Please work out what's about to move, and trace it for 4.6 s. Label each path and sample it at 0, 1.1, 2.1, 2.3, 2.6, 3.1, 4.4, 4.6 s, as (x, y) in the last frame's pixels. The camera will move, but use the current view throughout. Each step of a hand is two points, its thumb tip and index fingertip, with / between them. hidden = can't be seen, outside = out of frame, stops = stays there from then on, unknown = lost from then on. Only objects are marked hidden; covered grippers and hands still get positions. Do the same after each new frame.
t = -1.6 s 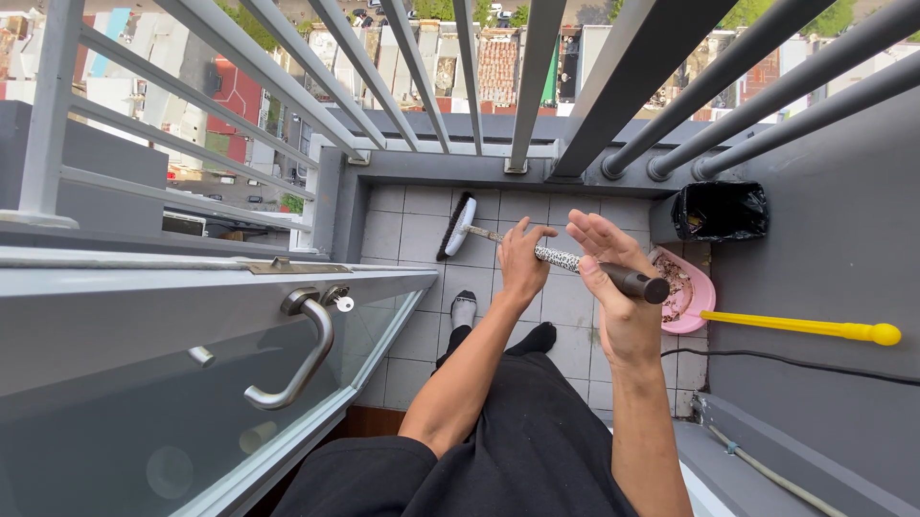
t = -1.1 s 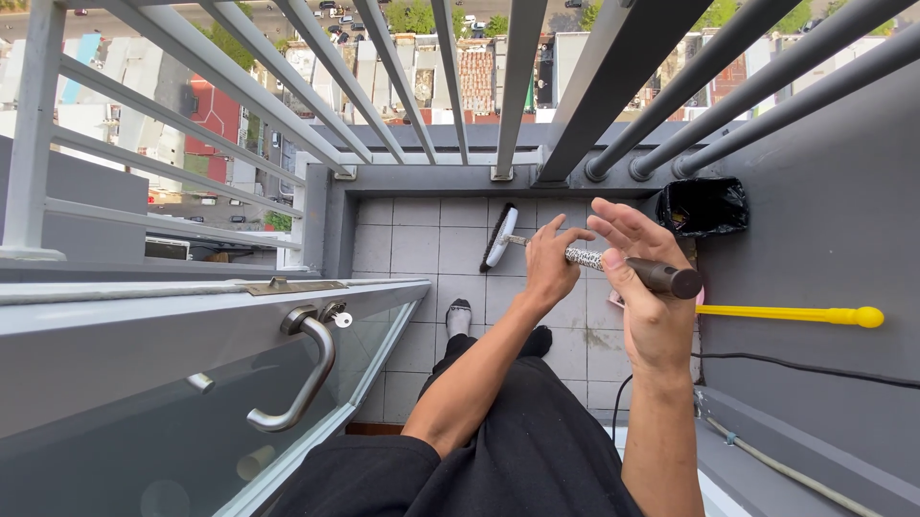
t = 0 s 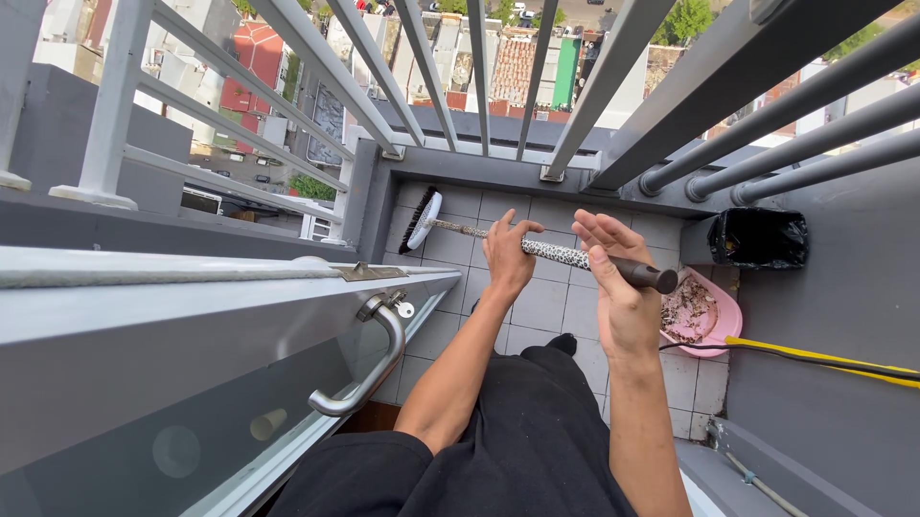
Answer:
broom with patterned handle: (546, 251) (599, 259) (620, 277) (629, 278) (622, 274) (654, 289) (744, 307) (792, 322)
left hand: (527, 252)/(540, 230) (580, 266)/(608, 248) (602, 277)/(626, 262) (603, 281)/(632, 265) (595, 274)/(621, 261) (624, 288)/(653, 273) (697, 301)/(723, 283) (731, 315)/(764, 301)
right hand: (594, 250)/(601, 220) (642, 261)/(662, 228) (677, 285)/(693, 257) (698, 287)/(711, 263) (693, 283)/(706, 260) (722, 302)/(739, 277) (841, 321)/(855, 294) (910, 339)/outside

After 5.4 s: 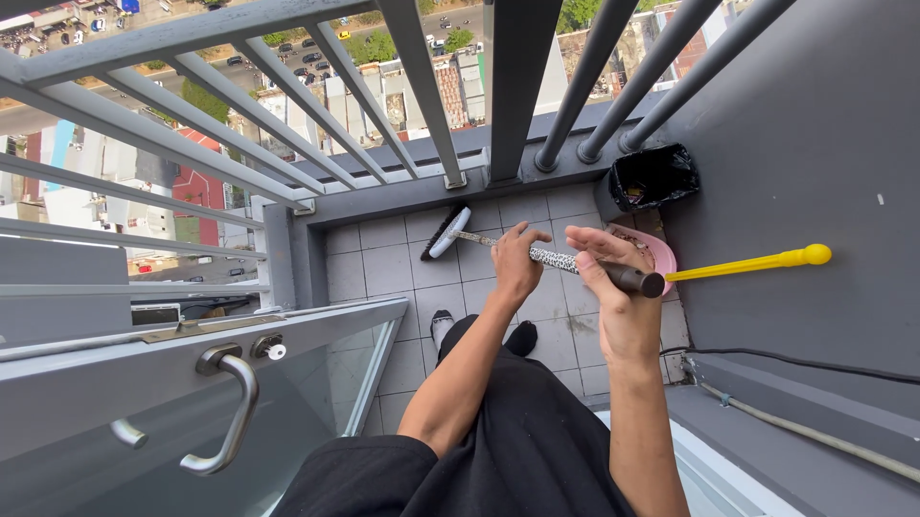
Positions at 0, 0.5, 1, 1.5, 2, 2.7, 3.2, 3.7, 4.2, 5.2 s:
broom with patterned handle: (548, 257) (627, 267) (672, 273) (606, 261) (629, 263) (660, 265) (679, 278) (721, 289) (630, 270) (584, 264)
left hand: (535, 258)/(547, 239) (607, 272)/(624, 250) (648, 280)/(669, 261) (578, 260)/(593, 242) (603, 266)/(620, 244) (622, 266)/(646, 247) (645, 278)/(664, 260) (686, 292)/(711, 272) (592, 272)/(615, 250) (561, 269)/(567, 242)
right hand: (581, 257)/(583, 234) (673, 280)/(684, 241) (742, 277)/(767, 245) (664, 266)/(674, 239) (682, 268)/(691, 234) (732, 276)/(750, 250) (749, 291)/(762, 259) (807, 300)/(830, 276) (705, 275)/(715, 250) (636, 258)/(649, 229)

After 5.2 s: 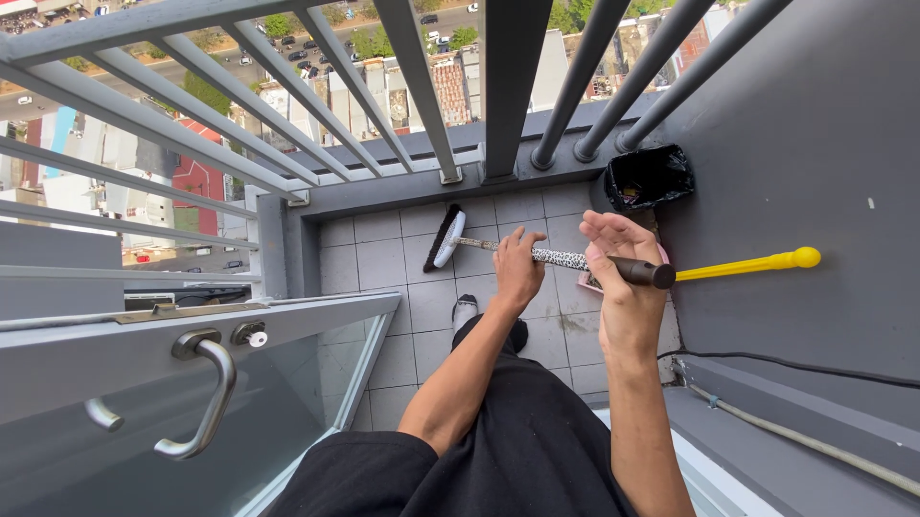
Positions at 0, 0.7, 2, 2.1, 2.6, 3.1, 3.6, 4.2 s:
broom with patterned handle: (552, 257) (626, 258) (428, 248) (437, 247) (457, 247) (393, 248) (370, 257) (393, 265)
left hand: (536, 263)/(542, 236) (614, 267)/(634, 243) (442, 249)/(446, 231) (451, 251)/(457, 228) (474, 253)/(490, 227) (407, 255)/(413, 226) (394, 259)/(399, 237) (430, 265)/(443, 242)
right hand: (591, 249)/(605, 219) (661, 255)/(681, 217) (420, 247)/(421, 224) (426, 247)/(427, 222) (440, 242)/(443, 216) (388, 239)/(393, 213) (338, 254)/(349, 217) (340, 276)/(344, 232)

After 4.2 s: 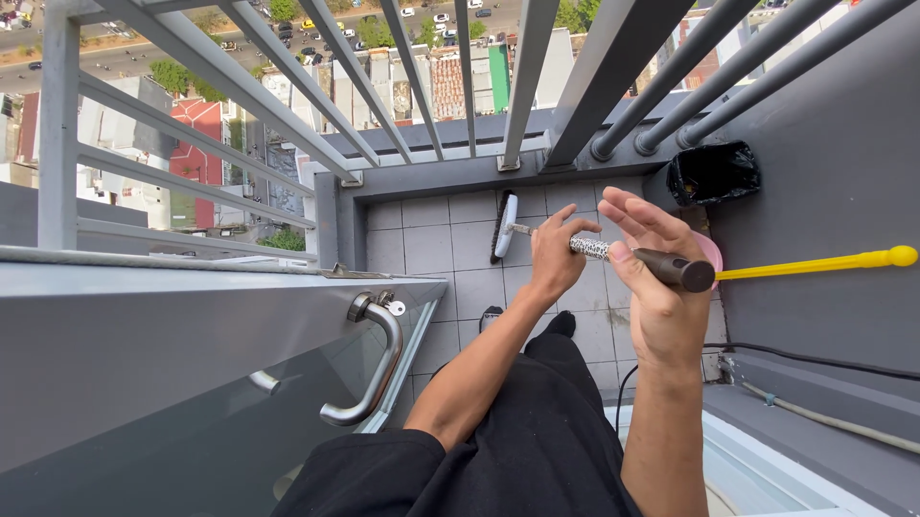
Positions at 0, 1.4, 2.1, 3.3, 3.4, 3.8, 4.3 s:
broom with patterned handle: (586, 247) (711, 264) (762, 255) (866, 270) (872, 272) (835, 269) (843, 271)
left hand: (577, 252)/(597, 229) (665, 267)/(683, 246) (701, 258)/(721, 238) (791, 270)/(813, 234) (789, 276)/(817, 236) (749, 267)/(773, 236) (762, 276)/(785, 239)
right hand: (613, 250)/(632, 205) (803, 262)/(821, 229) (888, 252)/(910, 223) outside outside outside outside

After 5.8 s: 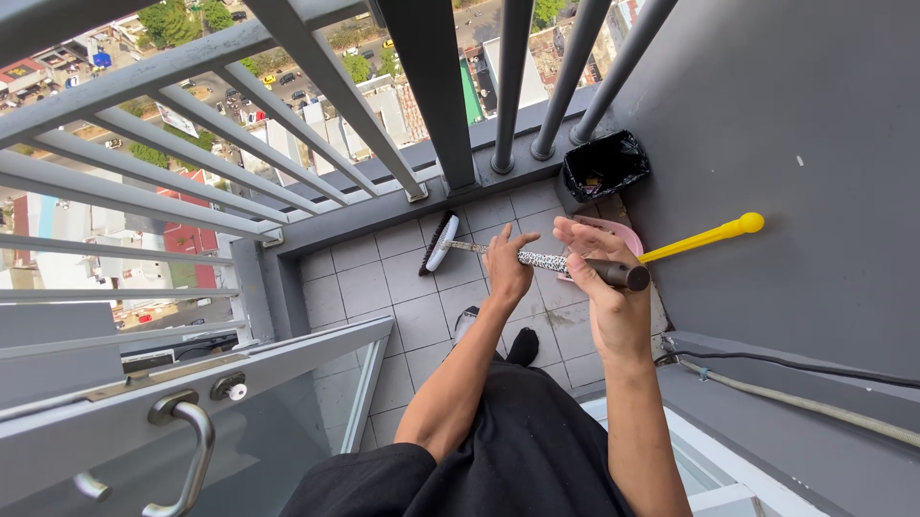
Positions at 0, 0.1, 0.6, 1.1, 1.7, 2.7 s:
broom with patterned handle: (536, 260) (537, 259) (566, 253) (569, 245) (512, 246) (515, 247)
left hand: (525, 261)/(537, 234) (527, 262)/(539, 235) (560, 264)/(576, 232) (559, 258)/(581, 224) (509, 251)/(523, 226) (516, 253)/(530, 231)
right hand: (571, 258)/(576, 231) (567, 258)/(573, 227) (580, 247)/(584, 217) (601, 233)/(615, 200) (531, 244)/(534, 215) (521, 251)/(530, 229)

